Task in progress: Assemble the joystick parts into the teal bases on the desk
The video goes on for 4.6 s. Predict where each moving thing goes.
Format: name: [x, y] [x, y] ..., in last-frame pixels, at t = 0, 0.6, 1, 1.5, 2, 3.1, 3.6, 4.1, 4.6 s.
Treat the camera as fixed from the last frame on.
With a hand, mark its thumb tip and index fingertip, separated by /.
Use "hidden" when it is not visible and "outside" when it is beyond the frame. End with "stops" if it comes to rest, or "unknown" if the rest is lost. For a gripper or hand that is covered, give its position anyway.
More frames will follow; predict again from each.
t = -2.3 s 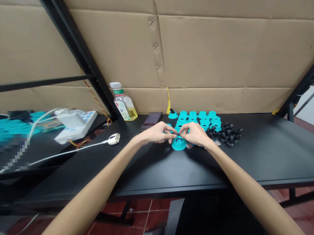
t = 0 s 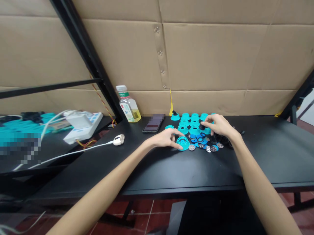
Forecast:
black joystick stick: [208, 126] [184, 139] [185, 138] [185, 138] [184, 139] [184, 138] [184, 138] stops
right hand: [202, 123]/[206, 128] [182, 137]/[183, 139] [185, 139]/[184, 139] [185, 139]/[185, 138] [182, 138]/[184, 135] [176, 139]/[189, 140] [182, 137]/[182, 141] [183, 133]/[189, 139] [184, 129]/[193, 139]

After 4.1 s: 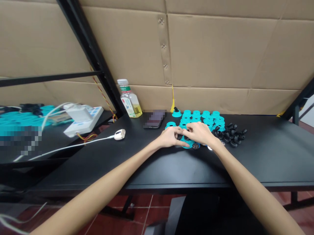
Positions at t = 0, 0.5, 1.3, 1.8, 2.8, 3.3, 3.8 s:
right hand: [185, 130]/[190, 136] [187, 125]/[195, 136] [183, 137]/[184, 138] [182, 128]/[187, 133] [182, 130]/[189, 135] [182, 129]/[188, 133] [186, 132]/[189, 132]

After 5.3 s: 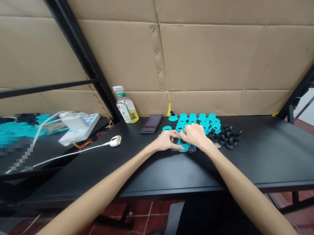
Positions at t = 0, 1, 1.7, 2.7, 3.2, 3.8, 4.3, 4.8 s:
teal round base: [184, 146] [182, 146] [180, 145] [169, 122] stops
teal round base: [167, 129] [167, 129] [167, 129] [167, 129] [167, 129] [168, 132] [177, 141] [179, 142]
black joystick stick: hidden [183, 139] [182, 137] [169, 117] stops
left hand: [184, 150]/[184, 141] [184, 151]/[181, 144] [183, 147]/[182, 138] [173, 121]/[168, 117] [170, 119]/[163, 118] [170, 133]/[167, 124] [180, 146]/[179, 135] [182, 146]/[182, 137]
right hand: [180, 131]/[186, 135] [180, 140]/[188, 142] [180, 137]/[185, 140] [188, 117]/[192, 128] [190, 116]/[194, 128] [194, 121]/[198, 130] [194, 151]/[192, 147] [189, 146]/[191, 149]

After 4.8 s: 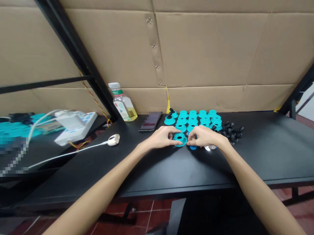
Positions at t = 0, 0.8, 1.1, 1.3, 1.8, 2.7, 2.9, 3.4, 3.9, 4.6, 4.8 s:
silver metal disc: [189, 143] [184, 136] [183, 136] [183, 137] [181, 139] [180, 138] [180, 138] [180, 138] [180, 138] hidden hidden
blue plastic disc: hidden hidden hidden hidden hidden [191, 138] [192, 134] [192, 133] [189, 135] [182, 135] [181, 136]
right hand: [190, 144]/[192, 146] [184, 132]/[183, 134] [184, 133]/[182, 134] [184, 135]/[182, 134] [196, 130]/[193, 131] [188, 134]/[191, 137] [192, 130]/[193, 135] [193, 130]/[192, 133] [192, 133]/[190, 134] [185, 135]/[181, 135] [185, 136]/[180, 137]

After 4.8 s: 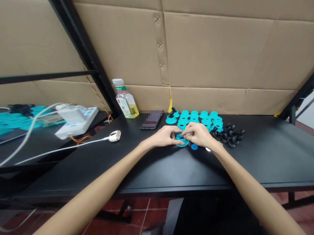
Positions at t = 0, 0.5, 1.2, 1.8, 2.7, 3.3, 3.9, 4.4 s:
thin black ring: hidden hidden hidden hidden [196, 136] [191, 129] [182, 133] [182, 133]
left hand: [185, 144]/[183, 138] [185, 145]/[185, 137] [183, 144]/[185, 128] stops
right hand: [186, 136]/[181, 136] [187, 137]/[182, 140] [201, 132]/[197, 133] [199, 138]/[198, 137] [195, 136]/[198, 134] [193, 128]/[188, 129] [185, 132]/[183, 137] [183, 135]/[182, 135]

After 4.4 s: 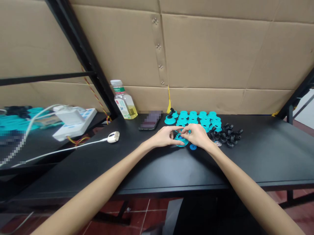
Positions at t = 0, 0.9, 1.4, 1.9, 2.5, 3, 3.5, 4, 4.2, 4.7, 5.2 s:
black joystick stick: hidden hidden hidden hidden [195, 132] [182, 135] stops
left hand: [184, 144]/[184, 130] [183, 143]/[183, 130] [183, 144]/[182, 137] [183, 143]/[183, 135] [183, 146]/[183, 133] [183, 146]/[183, 136] stops
right hand: [182, 135]/[181, 135] [188, 135]/[183, 131] [185, 133]/[183, 130] [210, 129]/[213, 130] [196, 125]/[198, 127] [188, 133]/[179, 134] [186, 134]/[179, 136] [187, 136]/[179, 136] [187, 136]/[179, 136] [181, 133]/[183, 136] [177, 130]/[188, 132]

